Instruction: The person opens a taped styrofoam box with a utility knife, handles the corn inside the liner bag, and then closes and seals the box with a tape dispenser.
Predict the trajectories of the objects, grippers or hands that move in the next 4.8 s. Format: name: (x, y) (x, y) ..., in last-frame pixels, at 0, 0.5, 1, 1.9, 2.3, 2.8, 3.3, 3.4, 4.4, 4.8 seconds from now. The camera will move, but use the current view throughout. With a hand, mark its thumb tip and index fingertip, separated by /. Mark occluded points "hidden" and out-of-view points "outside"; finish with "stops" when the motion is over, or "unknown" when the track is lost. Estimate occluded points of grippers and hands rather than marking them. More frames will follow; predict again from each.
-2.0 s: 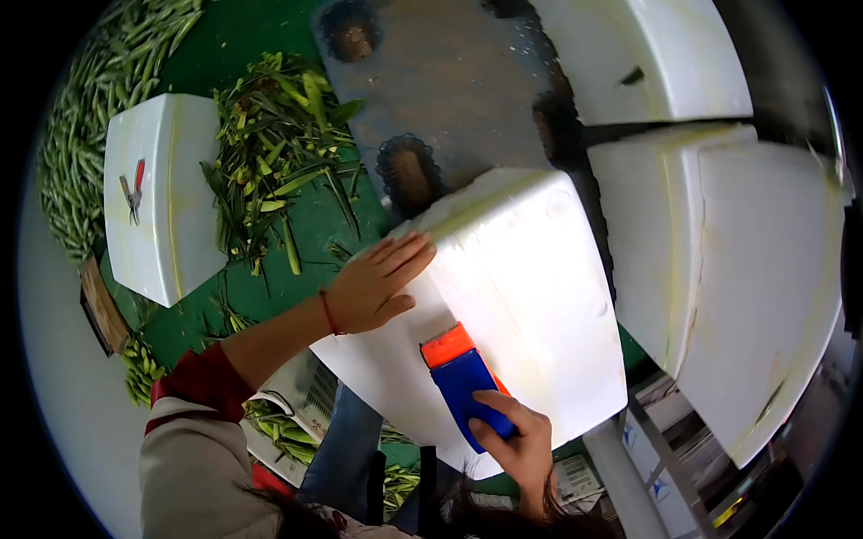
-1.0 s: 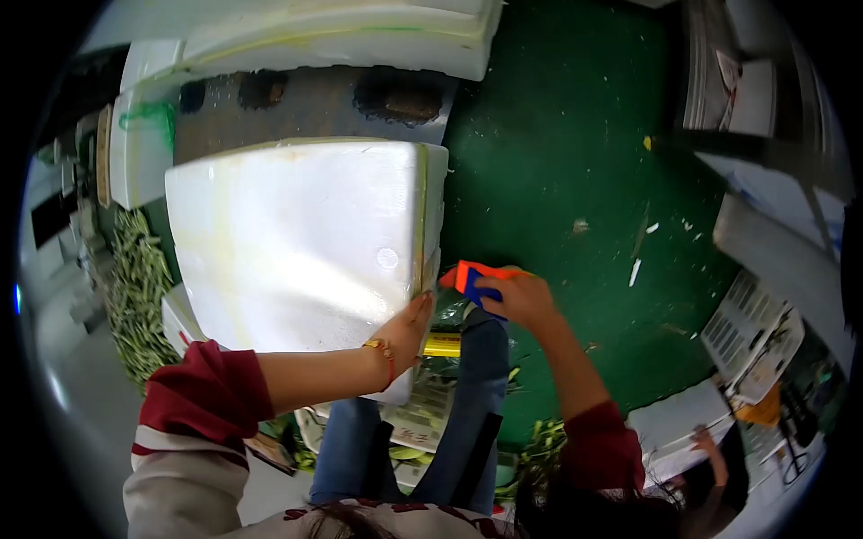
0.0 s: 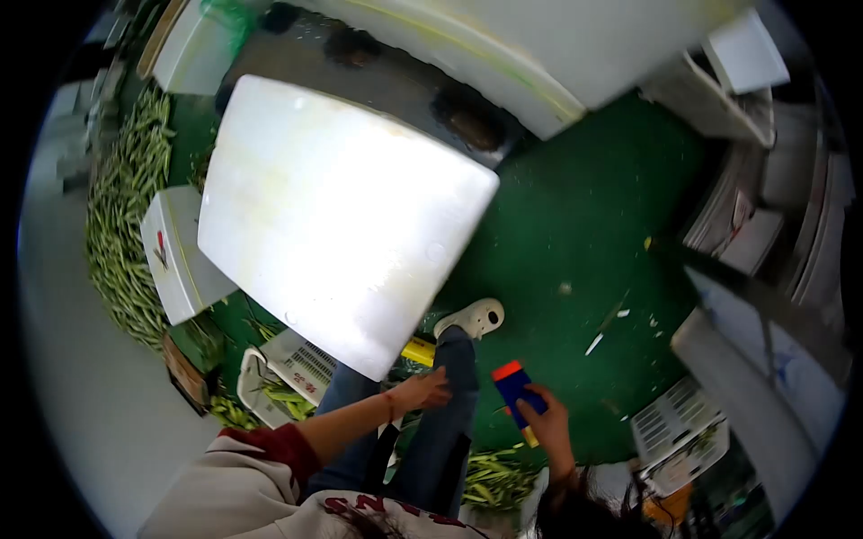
blue and orange tape dispenser: (518, 396) (289, 373) (216, 362) (243, 328) (236, 311) (209, 46) (332, 21) (338, 29) outside (304, 17)
left hand: (442, 366)/(449, 382) (302, 353)/(326, 359) (281, 362)/(286, 363) (338, 278)/(354, 280) (289, 300)/(300, 289) (308, 177)/(279, 175) (347, 123)/(322, 101) (351, 121)/(328, 97) (389, 112)/(392, 116) (280, 149)/(260, 130)
right hand: (519, 403)/(528, 389) (301, 396)/(293, 367) (199, 362)/(211, 347) (233, 339)/(233, 328) (218, 314)/(219, 306) (199, 32)/(200, 41) (333, 31)/(338, 27) (339, 39)/(345, 36) outside (300, 26)/(311, 11)

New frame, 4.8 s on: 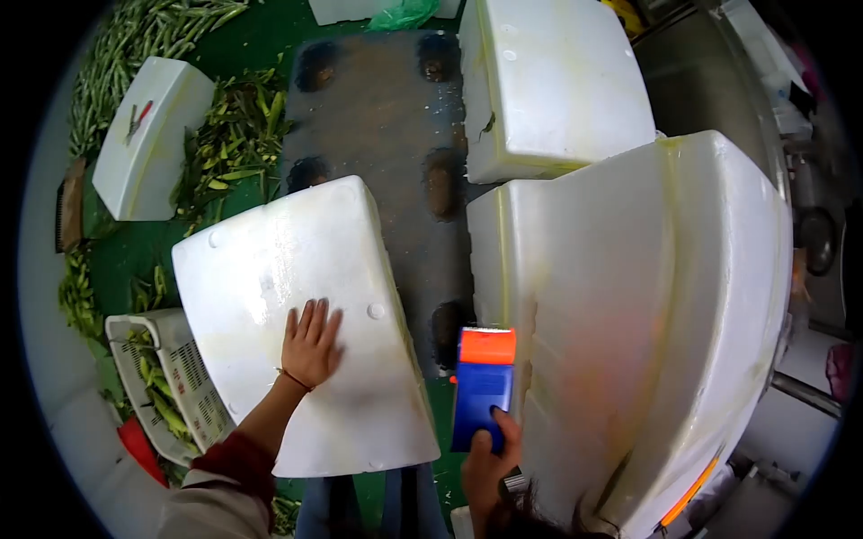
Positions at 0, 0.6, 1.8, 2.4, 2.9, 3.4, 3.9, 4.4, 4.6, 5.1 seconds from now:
blue and orange tape dispenser: (483, 388) (294, 510) outside outside outside outside outside outside outside outside
left hand: (341, 349)/(338, 314) (296, 528)/(304, 511) outside outside outside outside outside outside outside outside
right hand: (476, 434)/(491, 414) outside/(291, 538) outside outside outside outside outside outside outside outside

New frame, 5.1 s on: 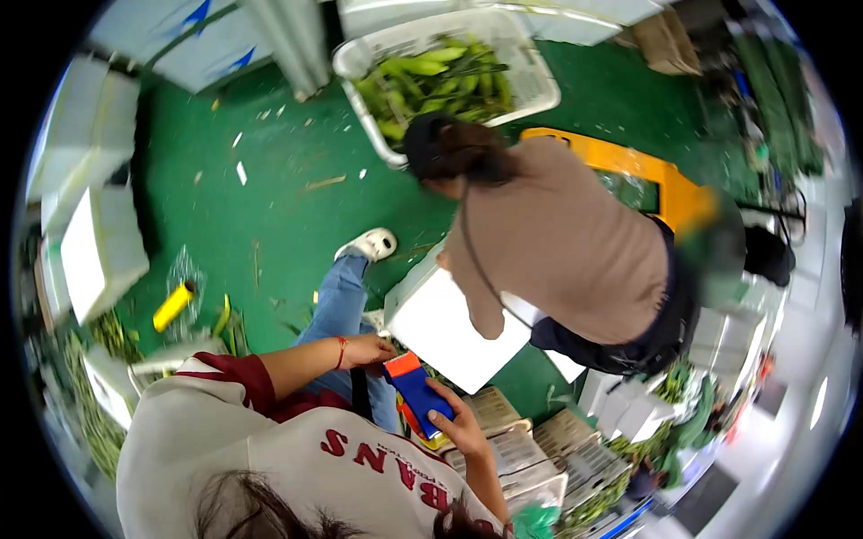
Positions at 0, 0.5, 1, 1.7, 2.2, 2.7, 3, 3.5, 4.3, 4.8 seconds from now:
blue and orange tape dispenser: (418, 396) (393, 415) (376, 404) (375, 410) (422, 401) (401, 409) (408, 412) (400, 418) (434, 409) (464, 341)
left hand: (397, 360)/(401, 366) (346, 356)/(354, 360) (325, 334)/(329, 337) (319, 327)/(319, 333) (347, 316)/(349, 322) (346, 335)/(348, 342) (357, 340)/(357, 346) (361, 352)/(362, 358) (374, 326)/(373, 333) (348, 255)/(340, 245)
right hand: (427, 414)/(428, 382) (358, 378)/(358, 359) (330, 349)/(333, 334) (322, 353)/(326, 335) (349, 343)/(356, 323) (350, 363)/(354, 342) (363, 371)/(366, 350) (368, 383)/(371, 362) (396, 381)/(400, 362) (419, 315)/(423, 304)

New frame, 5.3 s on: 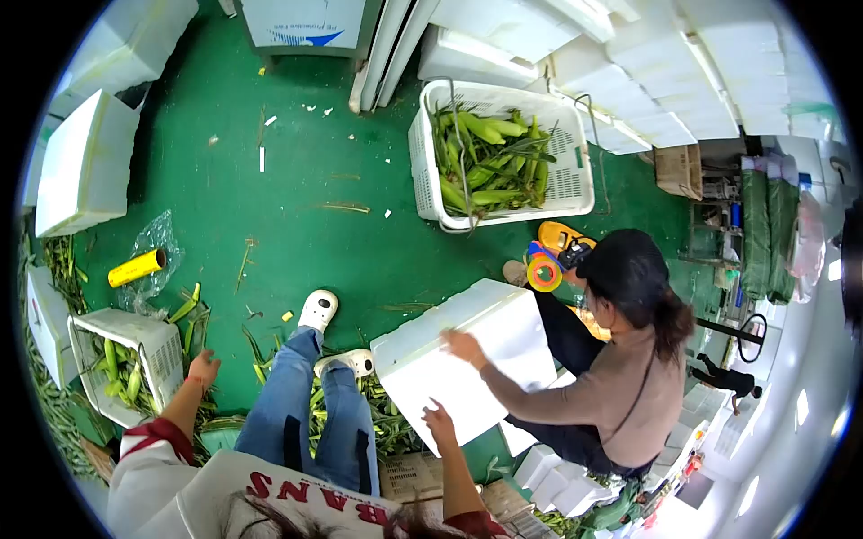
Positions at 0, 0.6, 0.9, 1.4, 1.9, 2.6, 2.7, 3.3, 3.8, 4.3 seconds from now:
left hand: (218, 361)/(212, 351) (239, 388)/(239, 375) (235, 405)/(233, 392) (205, 443)/(204, 433) unknown
right hand: (424, 411)/(430, 399) (436, 437)/(437, 423) (441, 447)/(442, 437) (376, 392)/(377, 381) unknown

